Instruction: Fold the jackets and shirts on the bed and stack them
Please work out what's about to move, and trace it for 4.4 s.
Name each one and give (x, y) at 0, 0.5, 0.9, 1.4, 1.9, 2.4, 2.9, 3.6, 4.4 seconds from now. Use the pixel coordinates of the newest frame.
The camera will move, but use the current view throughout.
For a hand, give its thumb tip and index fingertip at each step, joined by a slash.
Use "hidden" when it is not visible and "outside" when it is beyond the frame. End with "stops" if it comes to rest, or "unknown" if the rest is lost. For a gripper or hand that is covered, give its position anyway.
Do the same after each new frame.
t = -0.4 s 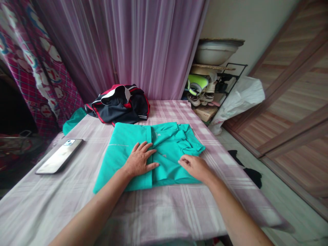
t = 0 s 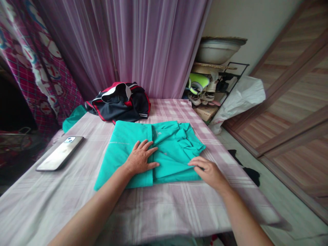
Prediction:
teal shirt: (153, 153) (154, 153) (156, 153) (154, 152) (153, 153) (150, 155) (153, 155) (153, 153) (182, 151)
left hand: (158, 165)/(158, 149) (158, 165)/(157, 146) (156, 158)/(156, 145) (157, 159)/(156, 145) (158, 159)/(156, 145) (126, 137)/(128, 131) (120, 139)/(112, 130) (113, 133)/(119, 123) (183, 114)/(183, 110)
right hand: (193, 168)/(186, 168) (182, 150)/(177, 139) (169, 155)/(169, 144) (168, 135)/(168, 127) (164, 137)/(166, 132) (147, 148)/(142, 145) (109, 187)/(116, 168) (112, 169)/(108, 158) (217, 156)/(210, 153)

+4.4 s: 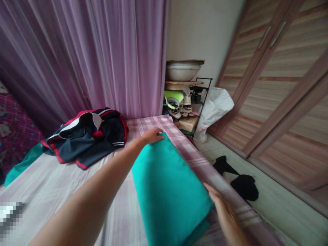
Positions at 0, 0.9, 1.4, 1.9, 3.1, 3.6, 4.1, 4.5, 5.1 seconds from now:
teal shirt: (168, 186) (160, 189) (138, 181) (137, 193) (138, 189) (137, 190) (136, 190) (132, 194) (135, 195)
left hand: (162, 138)/(162, 132) (152, 147)/(150, 145) (112, 144)/(113, 145) (126, 169)/(124, 158) (124, 177)/(122, 166) (104, 174)/(104, 168) (105, 172)/(104, 171) (93, 179)/(90, 182) (114, 177)/(112, 165)
right hand: (207, 190)/(199, 182) (182, 180)/(176, 171) (165, 155)/(158, 149) (130, 162)/(130, 151) (153, 164)/(153, 157) (162, 158)/(167, 152) (162, 157)/(164, 150) (160, 157)/(160, 149) (158, 161)/(157, 153)

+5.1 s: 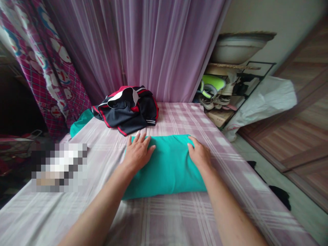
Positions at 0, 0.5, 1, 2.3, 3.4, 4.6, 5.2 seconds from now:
teal shirt: (167, 165) (167, 166) (166, 167) (164, 168) (165, 164) (161, 163) (186, 101)
left hand: (152, 146)/(149, 136) (158, 150)/(154, 140) (158, 150)/(154, 139) (158, 150)/(154, 140) (153, 152)/(150, 142) (136, 153)/(136, 139) (165, 98)/(162, 85)
right hand: (190, 143)/(189, 137) (183, 140)/(184, 132) (166, 140)/(167, 133) (162, 148)/(163, 140) (170, 149)/(169, 142) (195, 153)/(195, 149) (213, 91)/(220, 86)

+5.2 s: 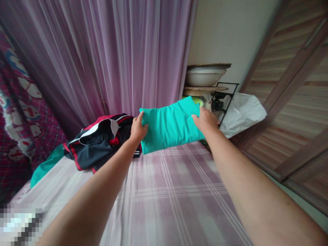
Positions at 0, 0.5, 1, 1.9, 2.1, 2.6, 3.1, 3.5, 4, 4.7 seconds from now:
teal shirt: (170, 126) (170, 136) stops
red and navy track jacket: (100, 142) (100, 142) (100, 142) (100, 142) (100, 142) (106, 145) (118, 155) (123, 154) (131, 163) (143, 182)
left hand: (146, 127)/(142, 115) (141, 184)/(144, 175) (115, 194)/(121, 189) (93, 175)/(99, 172) (84, 157)/(83, 154) (89, 142)/(87, 137) (142, 206)/(152, 199) (101, 200)/(106, 186) (99, 196)/(102, 181) (107, 186)/(114, 177)
right hand: (192, 117)/(198, 111) (182, 158)/(182, 154) (172, 183)/(174, 172) (174, 183)/(175, 174) (175, 183)/(176, 175) (175, 182)/(175, 175) (186, 177)/(185, 169) (156, 196)/(153, 181) (192, 178)/(183, 172) (191, 242)/(180, 203)

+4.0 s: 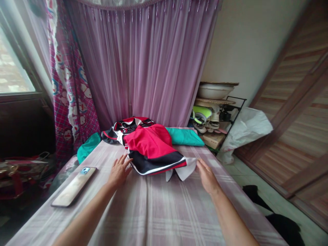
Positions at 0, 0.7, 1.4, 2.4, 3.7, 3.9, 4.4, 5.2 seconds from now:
red and navy track jacket: (153, 149) (160, 164) (164, 149) (157, 148) (160, 171) (159, 174) (154, 176) (155, 169)
left hand: (130, 167)/(132, 159) (135, 163)/(139, 158) (130, 110)/(126, 112) (119, 140)/(119, 138) (115, 185)/(118, 183) (117, 192)/(117, 192) (127, 167)/(126, 160) (131, 144)/(130, 137)
right hand: (195, 159)/(190, 159) (192, 202)/(186, 180) (211, 146)/(206, 140) (207, 153)/(204, 150) (205, 181)/(209, 191) (202, 187)/(208, 197) (162, 151)/(164, 144) (177, 135)/(177, 132)

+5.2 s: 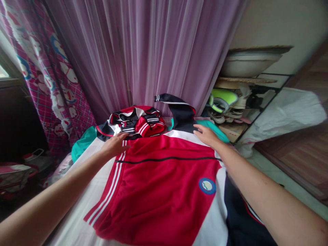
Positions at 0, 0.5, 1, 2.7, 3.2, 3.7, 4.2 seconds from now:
red and navy track jacket: (164, 174) (167, 176) (165, 173) (164, 191) (155, 188) (159, 190) (161, 193)
left hand: (131, 144)/(129, 133) (130, 154)/(130, 149) (135, 110)/(130, 110) unknown
right hand: (193, 130)/(192, 125) (222, 171)/(217, 169) (229, 182)/(224, 170) outside/(291, 244) (219, 182)/(213, 176) (240, 208)/(231, 199) (309, 224)/(314, 230)

